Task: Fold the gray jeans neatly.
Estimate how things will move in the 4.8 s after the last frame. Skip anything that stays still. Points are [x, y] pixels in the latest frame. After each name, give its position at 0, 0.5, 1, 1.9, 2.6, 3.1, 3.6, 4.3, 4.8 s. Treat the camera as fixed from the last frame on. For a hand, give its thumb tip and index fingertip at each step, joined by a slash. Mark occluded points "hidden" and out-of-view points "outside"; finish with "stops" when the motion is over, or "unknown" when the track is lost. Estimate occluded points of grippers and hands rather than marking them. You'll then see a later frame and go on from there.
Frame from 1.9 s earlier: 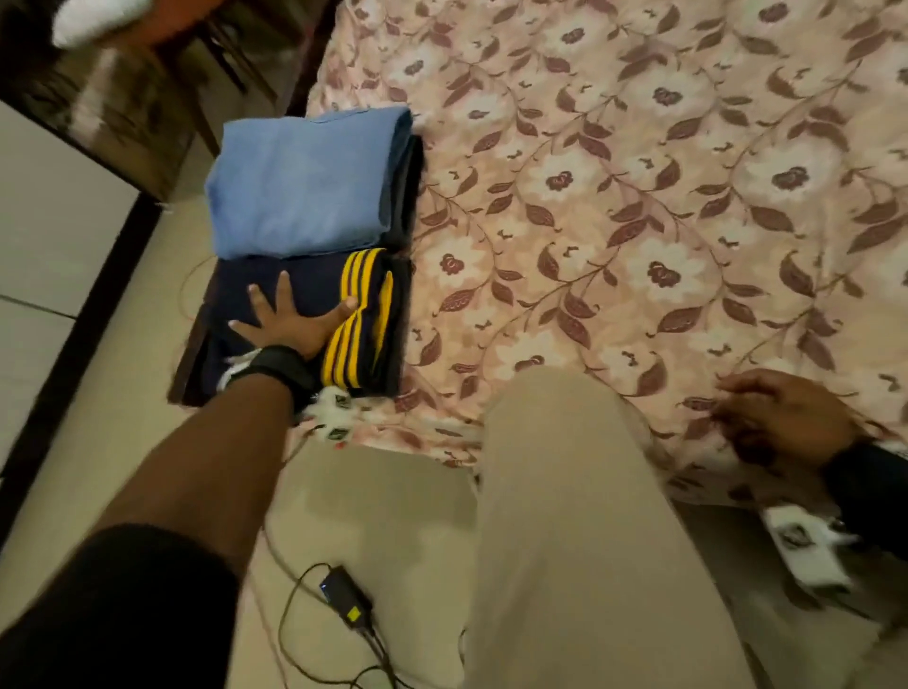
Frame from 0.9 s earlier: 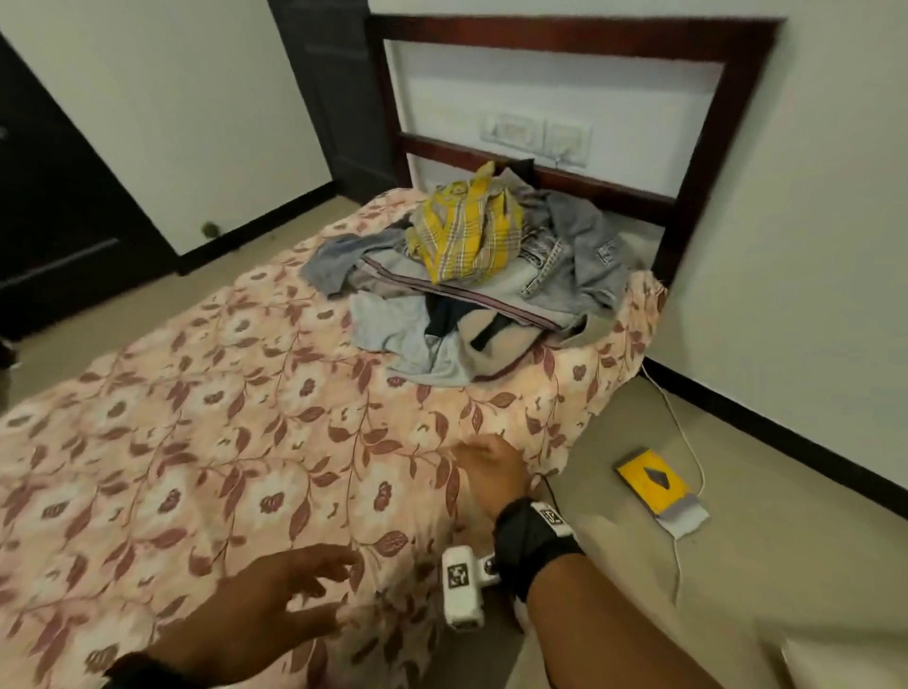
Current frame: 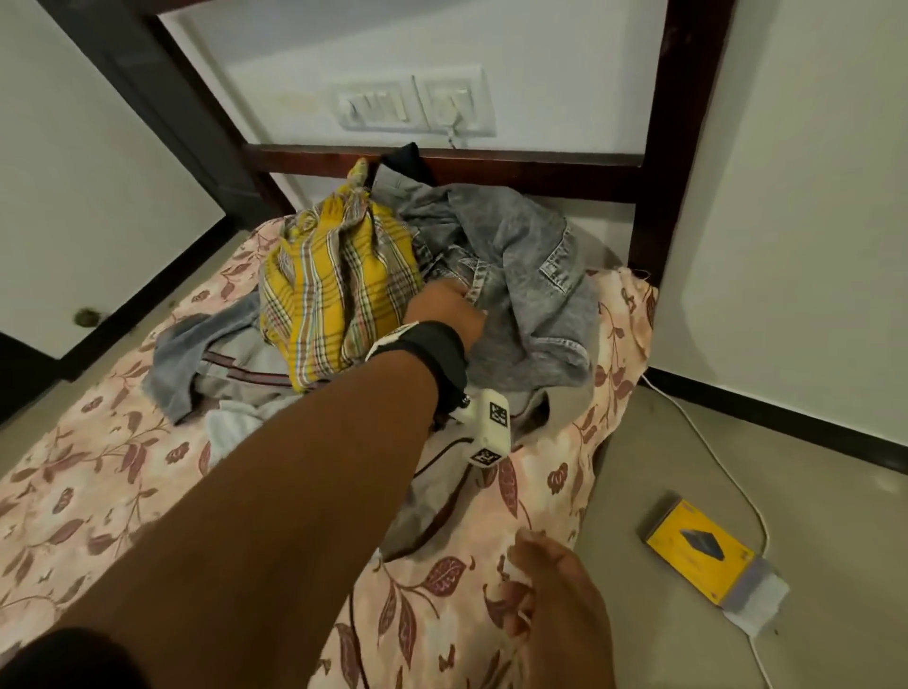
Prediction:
gray jeans: [508, 277] outside outside hidden outside outside outside outside hidden
yellow plaid shirt: [338, 284] [273, 239] [100, 503] [168, 530] [168, 530] [204, 356] [274, 347] stops
left hand: [486, 310]/[473, 305] outside outside unknown

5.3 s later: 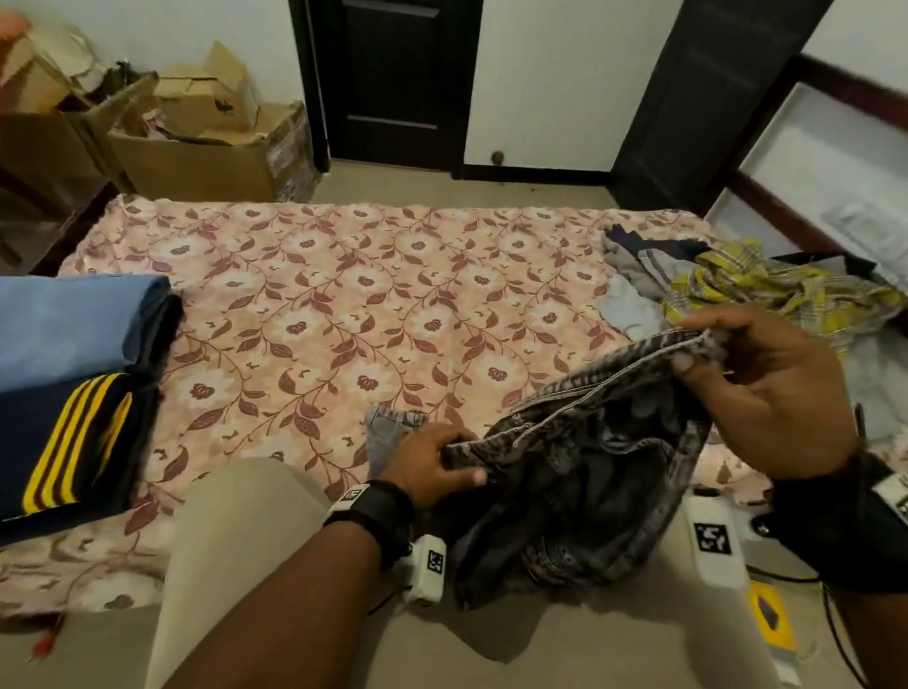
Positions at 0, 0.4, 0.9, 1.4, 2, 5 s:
gray jeans: [582, 476] [612, 437] outside hidden [471, 185] [529, 373]
left hand: [490, 482]/[476, 455] [456, 309]/[427, 305] unknown
right hand: [677, 354]/[680, 328] outside/[903, 279] unknown

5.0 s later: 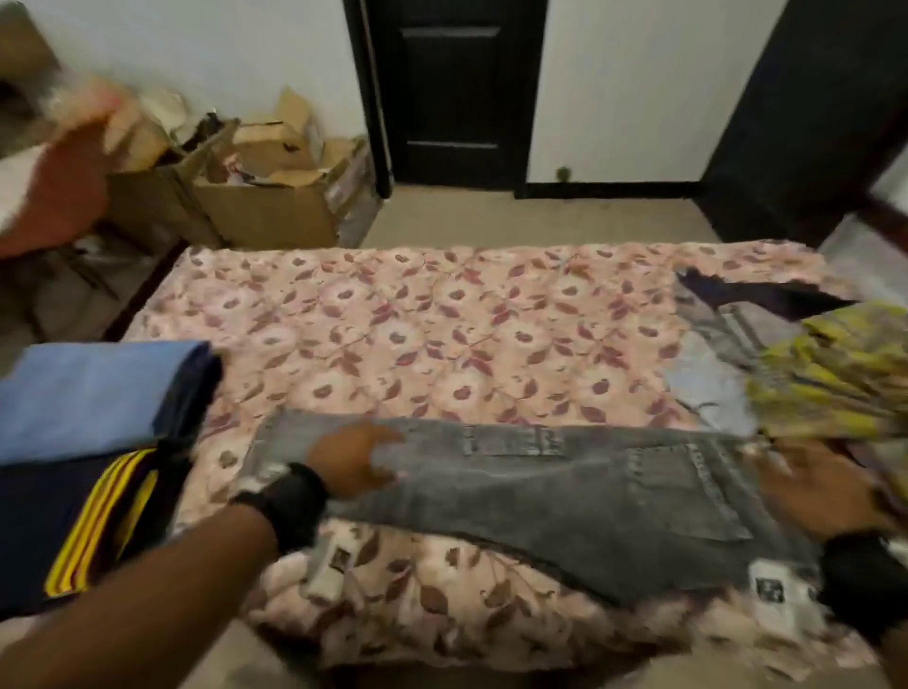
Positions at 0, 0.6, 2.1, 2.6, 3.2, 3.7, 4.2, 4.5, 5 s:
gray jeans: [553, 490] [503, 488] [531, 511] [499, 508] [502, 510] [506, 507] [507, 507] [507, 505] [516, 510]
left hand: [394, 470]/[396, 431] [260, 468]/[270, 484] [370, 522]/[337, 486] [427, 526]/[414, 569] [387, 481]/[367, 466] [359, 473]/[355, 476] [427, 501]/[406, 451] [437, 534]/[407, 455] [392, 526]/[361, 517]
right hand: [743, 448]/[759, 477] [562, 575]/[568, 570] [494, 554]/[497, 537] [487, 477]/[495, 525] [516, 484]/[532, 491] [527, 498]/[534, 483] [523, 484]/[556, 452] [484, 512]/[525, 465] [503, 500]/[542, 470]

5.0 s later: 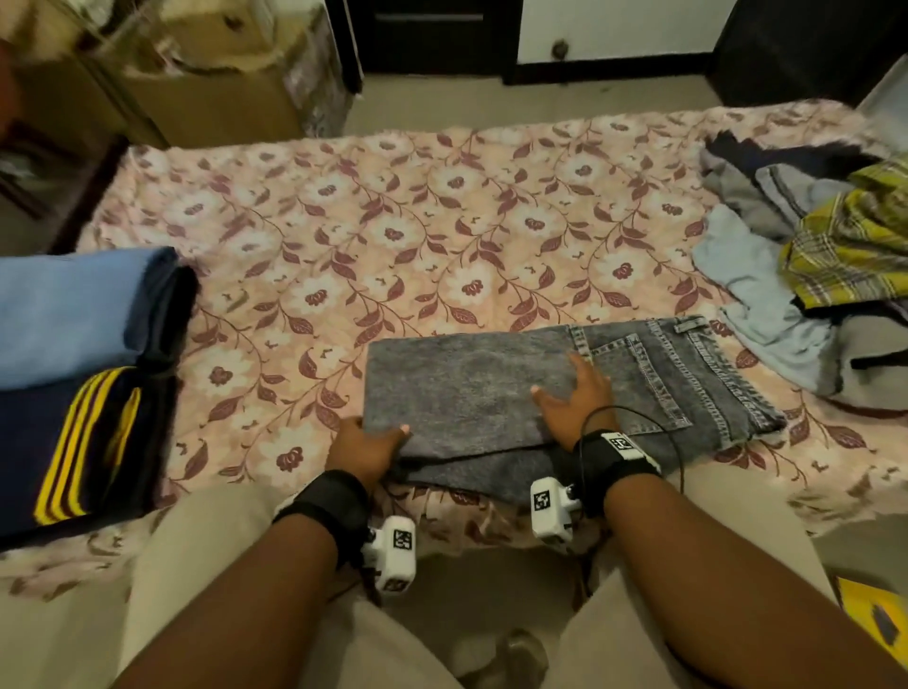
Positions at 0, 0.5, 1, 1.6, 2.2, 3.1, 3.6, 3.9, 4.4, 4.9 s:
gray jeans: [546, 398] [486, 424] [492, 412] [479, 416] [484, 418] [571, 411] [561, 403] stops
left hand: [415, 423]/[377, 421] [339, 433]/[273, 400] [437, 436]/[405, 433] [471, 407]/[437, 351] [362, 406]/[313, 394] [539, 444]/[538, 423] [526, 461]/[510, 405] [534, 419]/[521, 366] [533, 402]/[523, 352] [517, 415]/[508, 366]
right hand: [531, 388]/[569, 356] [542, 445]/[565, 414] [471, 454]/[512, 415] [470, 409]/[499, 356] [501, 462]/[530, 400] [544, 408]/[533, 450] [563, 422]/[566, 406] [551, 425]/[555, 401] [528, 383]/[551, 337] [504, 394]/[542, 353]

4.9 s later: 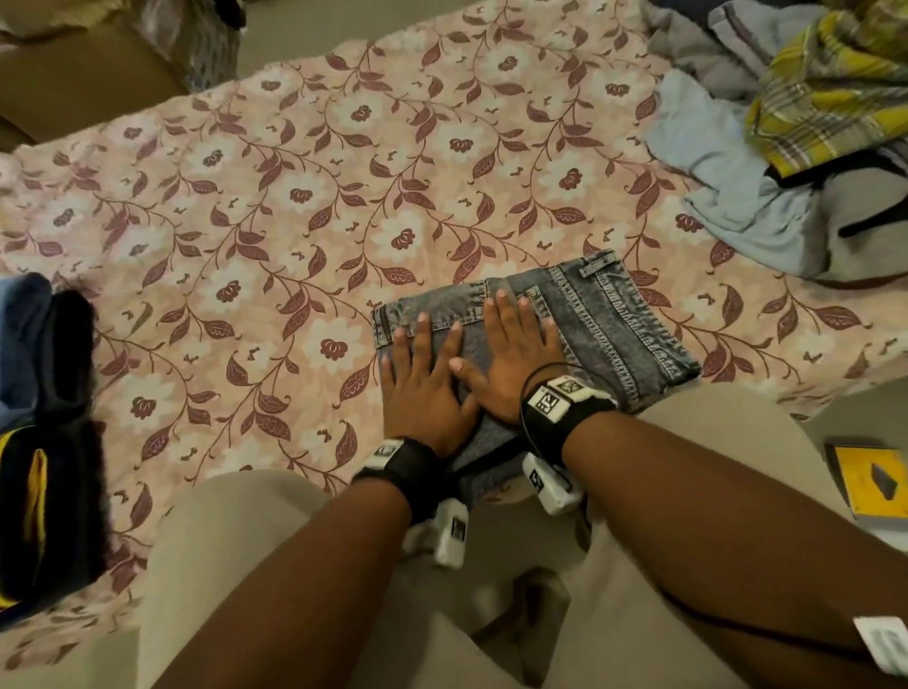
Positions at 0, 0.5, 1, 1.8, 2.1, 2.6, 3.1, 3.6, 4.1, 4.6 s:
gray jeans: [525, 355] [514, 367] [615, 329] [600, 343] [581, 357] [453, 371] [416, 431] [434, 420] [430, 413] [444, 398]
left hand: [474, 379]/[454, 325] [435, 416]/[382, 405] [637, 395]/[619, 326] [548, 457]/[551, 433] [484, 435]/[483, 413] [263, 445]/[264, 430] [368, 470]/[335, 455] [368, 481]/[369, 503] [464, 422]/[449, 371] [483, 418]/[462, 370]
right hand: [453, 360]/[490, 300] [485, 436]/[512, 363] [637, 347]/[600, 357] [647, 334]/[652, 338] [616, 343]/[610, 351] [427, 433]/[424, 419] [479, 408]/[510, 449] [526, 404]/[528, 400] [473, 411]/[462, 348] [487, 412]/[482, 348]

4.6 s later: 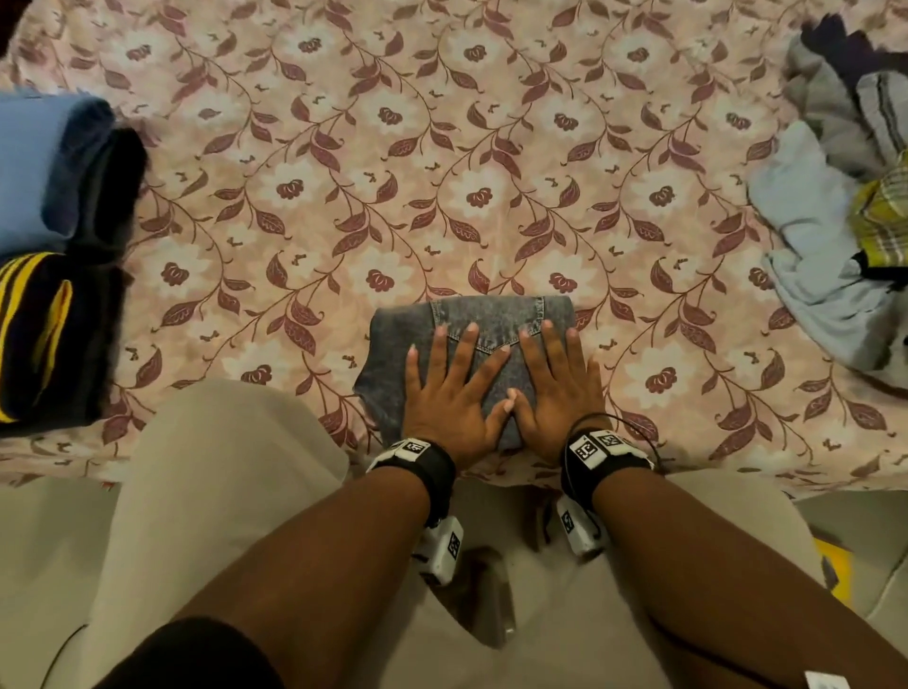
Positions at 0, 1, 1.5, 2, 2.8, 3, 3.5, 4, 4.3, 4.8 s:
gray jeans: [475, 367] [478, 370] [471, 376] [472, 383] [442, 386] [448, 410] [440, 368] [440, 395] stops
left hand: [507, 398]/[501, 346] [463, 331]/[460, 275] [424, 344]/[375, 299] [416, 415]/[393, 362] [489, 491]/[456, 385] [463, 437]/[428, 358] [408, 383]/[426, 402] [347, 368]/[335, 410] [376, 365]/[366, 396] [361, 414]/[343, 319]
right hand: [512, 394]/[528, 331] [492, 361]/[511, 296] [514, 351]/[574, 290] [525, 406]/[582, 366] [507, 396]/[496, 387] [516, 393]/[482, 389] [551, 387]/[549, 404] [465, 429]/[479, 449] [465, 449]/[503, 461] [461, 460]/[534, 362]

